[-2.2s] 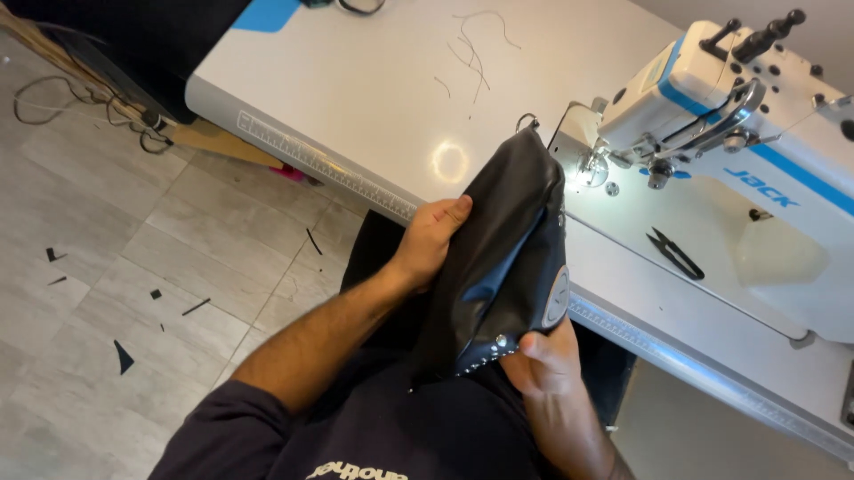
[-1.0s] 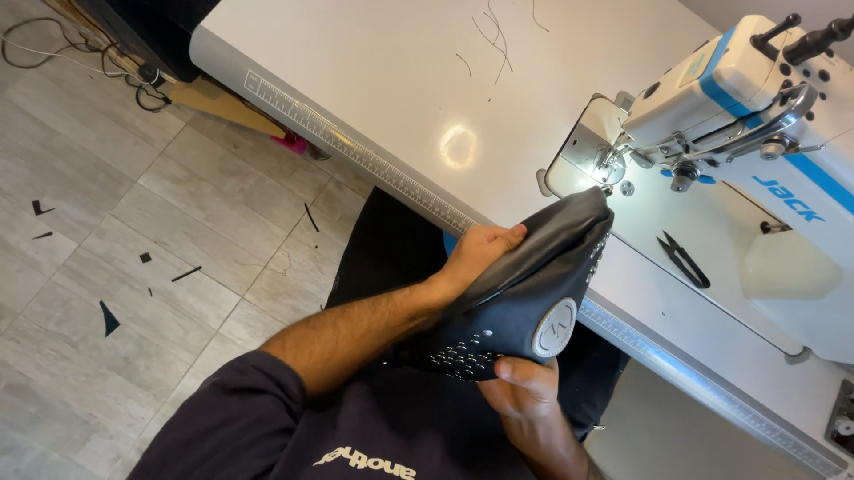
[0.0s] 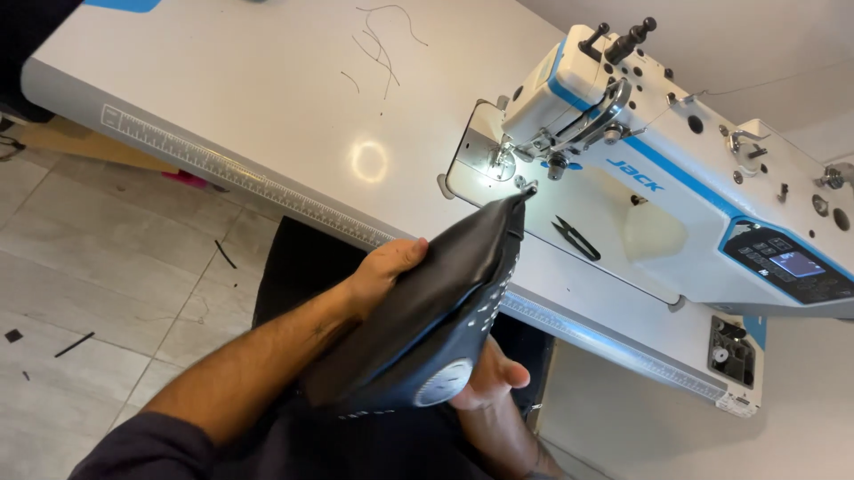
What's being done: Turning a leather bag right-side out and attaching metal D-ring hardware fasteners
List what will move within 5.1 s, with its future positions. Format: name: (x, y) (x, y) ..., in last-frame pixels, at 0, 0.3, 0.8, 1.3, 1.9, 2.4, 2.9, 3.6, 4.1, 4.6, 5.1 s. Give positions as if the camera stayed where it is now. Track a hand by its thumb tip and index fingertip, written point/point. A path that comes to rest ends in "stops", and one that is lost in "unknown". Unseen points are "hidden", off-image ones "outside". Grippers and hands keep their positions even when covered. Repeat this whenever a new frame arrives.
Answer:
black studded leather bag: (430, 317) (427, 329) (430, 335) (442, 344) (418, 343) (418, 347) (421, 361) (436, 344) (428, 334) (433, 316) (444, 330)
left hand: (425, 243)/(446, 272) (440, 269)/(428, 292) (448, 279)/(446, 298) (454, 284)/(451, 305) (441, 256)/(441, 297) (438, 250)/(411, 282) (419, 264)/(417, 304) (458, 247)/(429, 285) (453, 247)/(433, 289) (451, 233)/(434, 273) (457, 241)/(425, 278)
right hand: (522, 378)/(440, 305) (460, 351)/(441, 317) (463, 363)/(436, 308) (473, 381)/(452, 330) (441, 373)/(426, 321) (444, 380)/(427, 329) (446, 396)/(417, 347) (457, 376)/(434, 336) (471, 364)/(435, 324) (432, 361)/(433, 318) (457, 377)/(440, 347)

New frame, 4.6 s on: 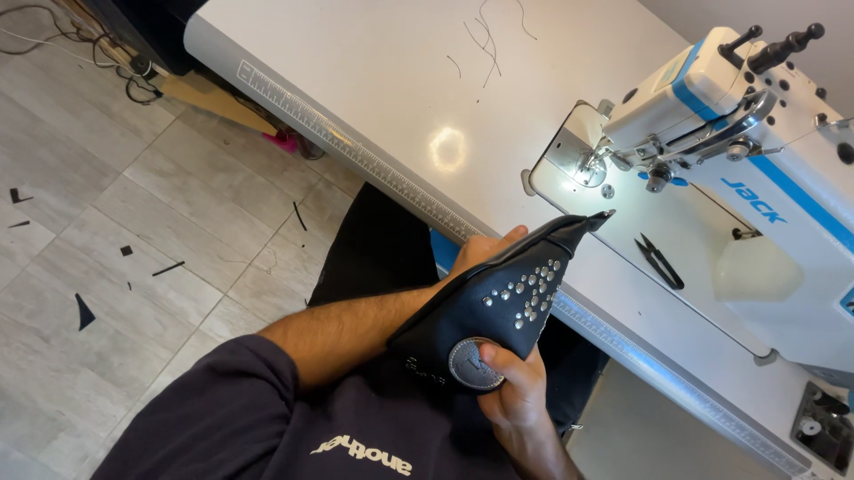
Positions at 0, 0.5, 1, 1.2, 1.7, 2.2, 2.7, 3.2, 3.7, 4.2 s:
black studded leather bag: (491, 307) (500, 324) (499, 314) (492, 314) (486, 312) (493, 322) (501, 327) (506, 337) (507, 325) (518, 335)
left hand: (525, 230)/(500, 266) (530, 239)/(490, 269) (527, 239)/(502, 268) (549, 238)/(521, 265) (547, 234)/(520, 266) (538, 242)/(516, 279) (541, 239)/(499, 263) (543, 258)/(502, 282) (544, 252)/(501, 277) (549, 261)/(504, 283)
right hand: (484, 350)/(491, 310) (505, 373)/(491, 340) (542, 363)/(505, 306) (593, 334)/(548, 282) (543, 312)/(497, 292) (521, 339)/(517, 301) (512, 374)/(490, 320) (495, 362)/(492, 331) (475, 336)/(499, 307) (505, 342)/(528, 319)

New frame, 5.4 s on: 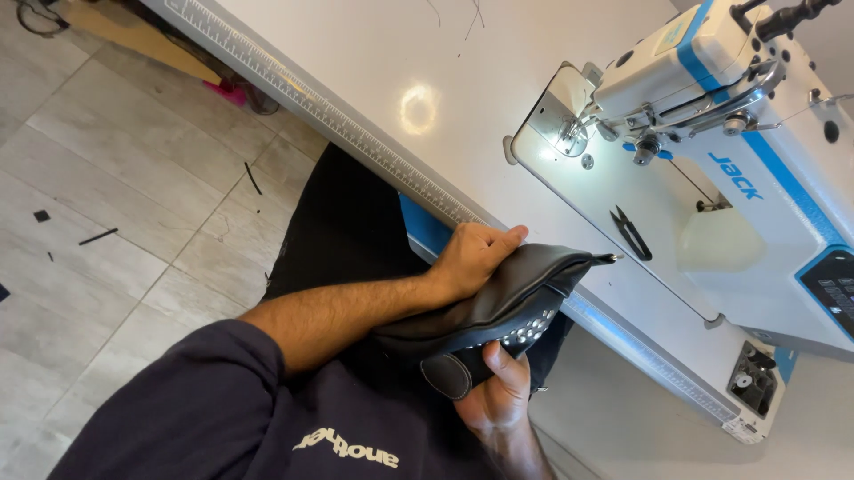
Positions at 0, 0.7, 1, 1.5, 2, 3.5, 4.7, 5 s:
black studded leather bag: (488, 317) (490, 316) (494, 309) (509, 300) (512, 307) (496, 305) (509, 278) (512, 257)
left hand: (523, 230)/(479, 252) (521, 229)/(481, 254) (526, 224)/(486, 251) (554, 228)/(507, 261) (554, 228)/(509, 263) (532, 223)/(481, 247) (563, 198)/(527, 237) (554, 182)/(535, 214)
right hand: (492, 345)/(484, 301) (524, 337)/(498, 299) (526, 331)/(504, 297) (501, 328)/(507, 291) (522, 330)/(526, 294) (510, 328)/(506, 291) (496, 313)/(495, 271) (506, 317)/(503, 259)

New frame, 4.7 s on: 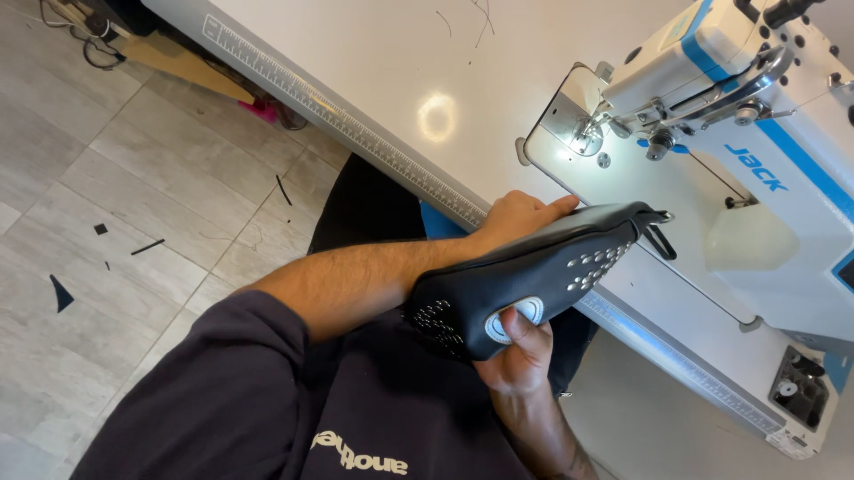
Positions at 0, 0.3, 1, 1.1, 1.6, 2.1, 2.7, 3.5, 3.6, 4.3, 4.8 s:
black studded leather bag: (523, 280) (527, 260) (534, 266) (537, 265) (545, 248) (547, 269) (554, 258) (601, 273) (614, 271) (563, 262) (476, 178)
left hand: (576, 201)/(542, 240) (570, 186)/(552, 218) (575, 186)/(557, 220) (581, 189)/(559, 222) (586, 158)/(555, 191) (589, 177)/(554, 199) (594, 197)/(599, 157) (623, 163)/(599, 203) (630, 157)/(602, 198) (555, 129)/(555, 200) (431, 116)/(431, 142)
right hand: (508, 313)/(508, 272) (517, 316)/(513, 260) (506, 316)/(502, 271) (514, 311)/(508, 262) (457, 310)/(474, 281) (470, 330)/(501, 281) (460, 317)/(486, 287) (499, 327)/(525, 289) (493, 324)/(543, 282) (421, 359)/(442, 308) (415, 291)/(432, 239)

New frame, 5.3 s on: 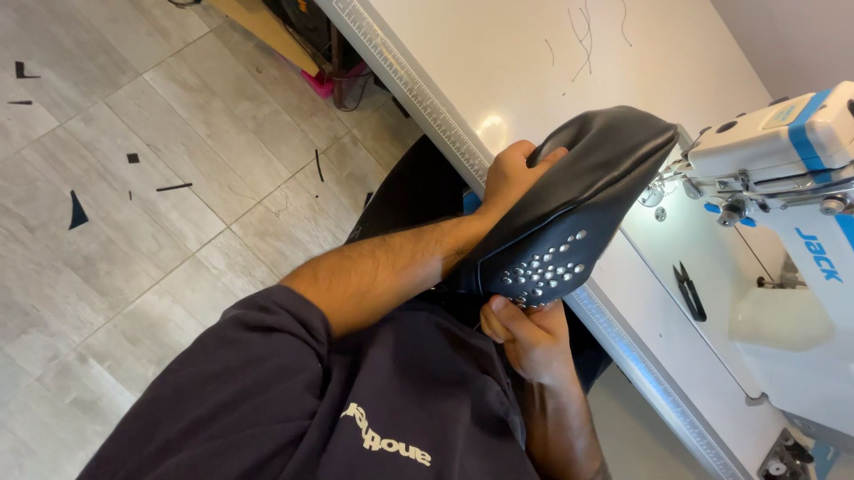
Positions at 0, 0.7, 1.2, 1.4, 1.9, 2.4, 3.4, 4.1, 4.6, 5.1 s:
black studded leather bag: (566, 213) (571, 220) (598, 215) (602, 216) (577, 209) (579, 212) (543, 208) (566, 136) (610, 282) (441, 249)
left hand: (566, 152)/(538, 171) (563, 158)/(546, 172) (565, 149)/(554, 168) (566, 150)/(553, 168) (573, 162)/(545, 179) (577, 163)/(550, 180) (533, 146)/(529, 163) (463, 151)/(454, 75) unknown
right hand: (498, 300)/(496, 281) (480, 288)/(492, 281) (504, 269)/(542, 247) (508, 273)/(545, 250) (493, 287)/(506, 266) (493, 281)/(503, 301) (483, 286)/(496, 304) (490, 224)/(489, 205) (533, 340)/(483, 327) (460, 271)/(440, 248)

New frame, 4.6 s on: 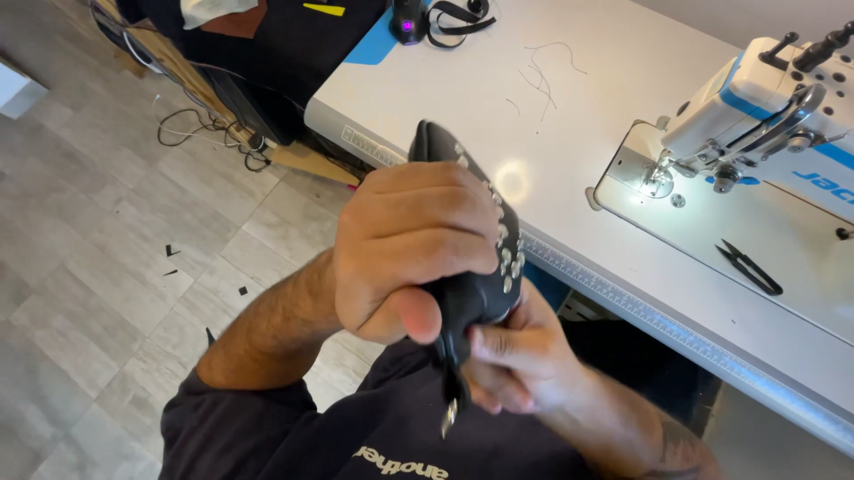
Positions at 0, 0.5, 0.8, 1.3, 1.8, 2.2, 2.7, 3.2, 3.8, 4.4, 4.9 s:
black studded leather bag: (478, 277) (441, 294) (436, 299) (451, 275) (476, 287) (479, 268) (499, 269) (560, 317) (576, 344) (575, 327) (563, 345)
left hand: (419, 338)/(491, 270) (398, 226)/(428, 254) (395, 209)/(424, 248) (405, 203)/(432, 239) (435, 201)/(463, 241) (439, 186)/(464, 221) (420, 328)/(447, 221) (516, 359)/(519, 313) (516, 358)/(541, 341) (541, 378)/(549, 324) (511, 363)/(541, 346)
right hand: (473, 337)/(447, 339) (470, 309)/(446, 294) (478, 311)/(440, 332) (487, 312)/(465, 298) (485, 341)/(471, 334) (491, 315)/(472, 302) (477, 325)/(484, 297) (515, 379)/(508, 376) (528, 410)/(541, 425) (532, 390)/(554, 341) (512, 395)/(532, 330)

